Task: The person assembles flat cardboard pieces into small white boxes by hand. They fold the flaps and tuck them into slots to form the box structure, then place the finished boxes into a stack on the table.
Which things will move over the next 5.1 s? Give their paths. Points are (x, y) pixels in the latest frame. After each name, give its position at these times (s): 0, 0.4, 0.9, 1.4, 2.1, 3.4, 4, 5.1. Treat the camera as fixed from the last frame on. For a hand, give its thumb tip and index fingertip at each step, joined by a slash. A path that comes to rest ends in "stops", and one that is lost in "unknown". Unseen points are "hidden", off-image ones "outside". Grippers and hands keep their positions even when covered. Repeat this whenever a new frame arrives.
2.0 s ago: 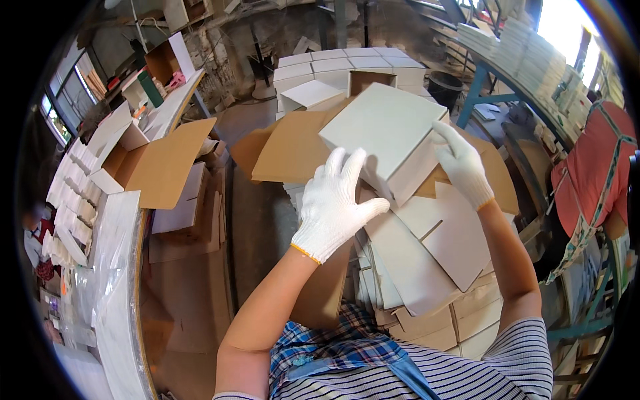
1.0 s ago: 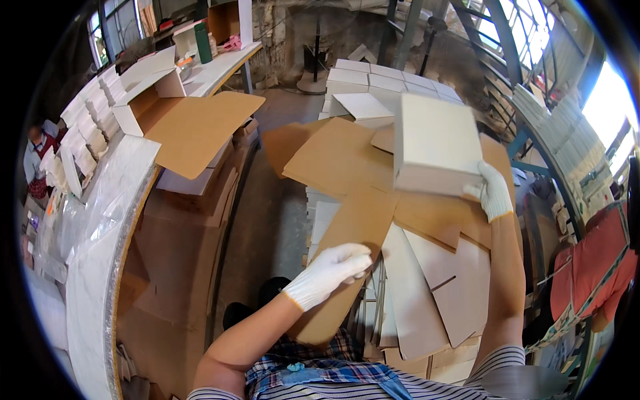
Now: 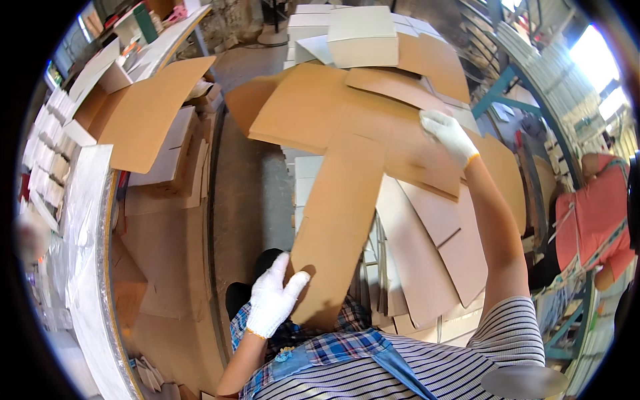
brown and white cardboard box blank: (362, 135) (400, 162) (401, 174) (496, 255) (397, 232) (366, 256) (380, 211) (400, 187)
left hand: (305, 275)/(287, 257) (295, 268)/(280, 257) (294, 251)/(301, 248) (226, 322)/(247, 291) (238, 305)/(226, 285) (267, 179)/(253, 170) (282, 141)/(266, 105) (328, 164)/(300, 148)
right hand: (424, 120)/(421, 118) (465, 180)/(463, 188) (465, 168)/(471, 179) (500, 171)/(481, 177) (456, 256)/(450, 266) (409, 178)/(408, 166) (381, 149)/(389, 147) (346, 139)/(345, 115)

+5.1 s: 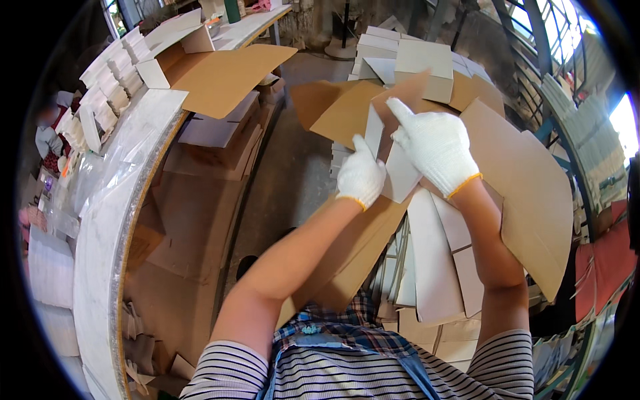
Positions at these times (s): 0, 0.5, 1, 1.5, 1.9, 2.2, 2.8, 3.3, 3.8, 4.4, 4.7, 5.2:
brown and white cardboard box blank: (435, 165) (430, 164) (420, 172) (441, 160) (433, 136) (434, 137) (439, 143) (440, 143) (445, 146) (488, 176) (476, 182) (475, 182)
left hand: (376, 160)/(355, 143) (377, 179)/(367, 154) (282, 243)/(277, 253) (304, 138)/(331, 120) (382, 123)/(381, 111) (390, 105)/(385, 113) (415, 133)/(405, 111) (401, 155)/(426, 119) (402, 179)/(396, 166) (440, 239)/(441, 226) (430, 250)/(435, 232) (439, 249)/(437, 238)
right hand: (399, 133)/(401, 116) (382, 127)/(399, 122) (392, 125)/(404, 122) (397, 122)/(405, 123) (414, 112)/(422, 104) (469, 81)/(461, 72) (462, 86)/(477, 74) (447, 89)/(447, 74) (479, 120)/(479, 99) (449, 179)/(447, 179) (433, 188)/(432, 187) (439, 194)/(436, 188)

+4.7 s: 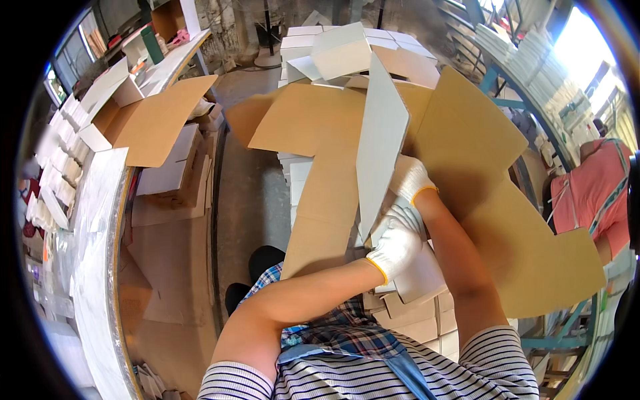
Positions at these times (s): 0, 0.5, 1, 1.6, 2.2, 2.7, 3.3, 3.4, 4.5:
brown and white cardboard box blank: (425, 150) (423, 151) (417, 140) (390, 140) (422, 114) (337, 47) (257, 54) (253, 55) (338, 144)
left hand: (396, 231)/(397, 212) (405, 228)/(401, 217) (355, 165)/(363, 162) (382, 171)/(355, 151) (380, 116)/(388, 109) (296, 68)/(288, 58) (200, 70)/(213, 62) (195, 73)/(207, 65) (304, 77)/(301, 66)
right hand: (384, 168)/(384, 168) (388, 174)/(385, 169) (434, 228)/(434, 215) (393, 162)/(395, 141) (520, 123)/(523, 107) outside (416, 33)/outside (416, 55)/(428, 10) (432, 148)/(444, 92)

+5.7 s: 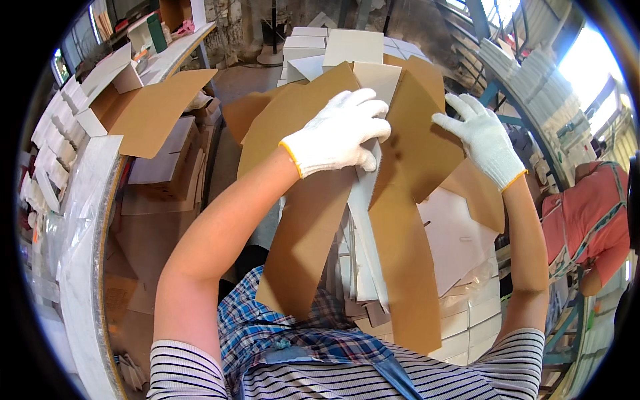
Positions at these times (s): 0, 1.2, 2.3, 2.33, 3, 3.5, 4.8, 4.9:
brown and white cardboard box blank: (385, 150) (388, 147) (388, 158) (390, 158) (393, 153) (388, 130) (396, 140) (402, 158)
left hand: (366, 162)/(377, 139) (389, 138)/(380, 140) (408, 133)/(399, 134) (408, 135)/(399, 135) (404, 141)/(397, 138) (404, 89)/(410, 96) (404, 219)/(409, 201) (395, 241)/(397, 228)
right hand: (469, 129)/(444, 114) (465, 141)/(444, 129) (433, 202)/(437, 185) (436, 214)/(439, 198) (470, 199)/(463, 183) (430, 115)/(441, 133) (435, 190)/(436, 188) (431, 196)/(433, 195)

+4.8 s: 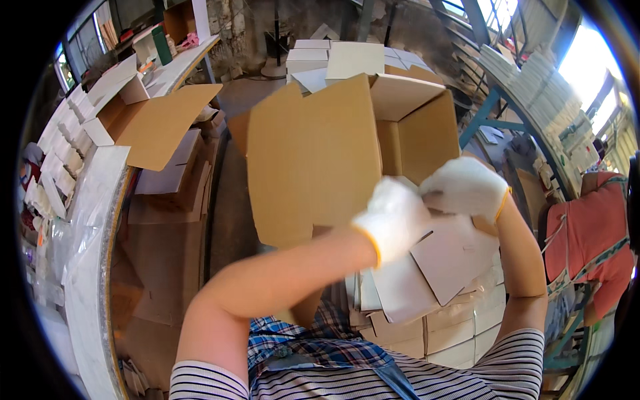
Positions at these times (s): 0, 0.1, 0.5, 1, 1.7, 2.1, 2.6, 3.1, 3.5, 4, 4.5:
brown and white cardboard box blank: (395, 150) (401, 168) (356, 183) (337, 171) (381, 136) (405, 126) (421, 157) (437, 172) (427, 165) (399, 98) (405, 105)
brown and white cardboard box blank: (322, 237) (322, 237) (322, 237) (322, 237) (322, 237) (322, 237) (322, 237) (322, 237) (322, 237) (330, 159) (324, 157)
left hand: (404, 228)/(409, 210) (396, 250)/(398, 237) (399, 270)/(392, 262) (373, 267)/(371, 262) (365, 181)/(366, 180) (410, 202)/(417, 151) (415, 194)/(395, 174) (407, 199)/(404, 190) (348, 237)/(345, 214) (289, 259)/(279, 252) (266, 240)/(286, 244)
right hand: (434, 198)/(436, 196) (431, 204)/(432, 203) (377, 209)/(377, 207) (349, 219)/(347, 210) (470, 168)/(472, 142) (449, 160)/(456, 140) (441, 155)/(441, 141) (453, 192)/(455, 180) (462, 178)/(470, 172) (414, 80)/(418, 75) (389, 86)/(387, 68)

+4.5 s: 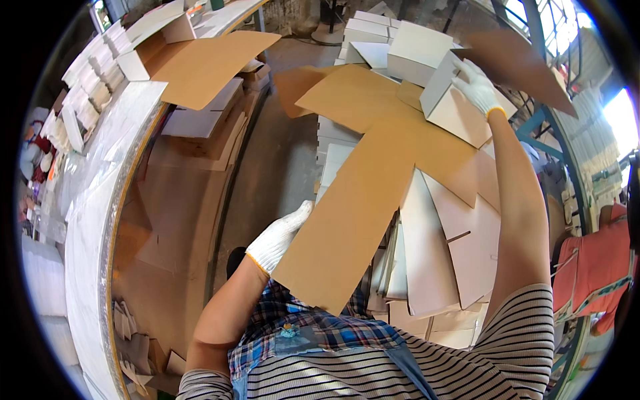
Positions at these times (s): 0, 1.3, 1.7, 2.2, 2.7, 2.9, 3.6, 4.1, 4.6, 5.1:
brown and white cardboard box blank: (463, 100) (192, 97) (105, 109) (128, 133) stops
brown and white cardboard box blank: (398, 130) (371, 130) (371, 130) (371, 130) (396, 137) (402, 136) (409, 136) (455, 143) (454, 167) (455, 194)
brown and white cardboard box blank: hidden hidden hidden hidden hidden hidden hidden (426, 199) (426, 210) (420, 285)
left hand: (305, 203)/(324, 212) (208, 223)/(188, 207) (172, 266)/(140, 254) (190, 260)/(166, 244) (311, 244)/(303, 225) (314, 237)/(308, 223) (328, 227)/(328, 216) (414, 228)/(404, 217) (427, 223)/(425, 224) (401, 213)/(402, 224)
right hand: (454, 78)/(455, 59) outside (110, 26)/(107, 28) (133, 77)/(134, 79) (381, 173)/(386, 178) (389, 223)/(389, 217) (410, 203)/(397, 203) (502, 207)/(481, 200) (484, 265)/(472, 260) (465, 324)/(468, 331)

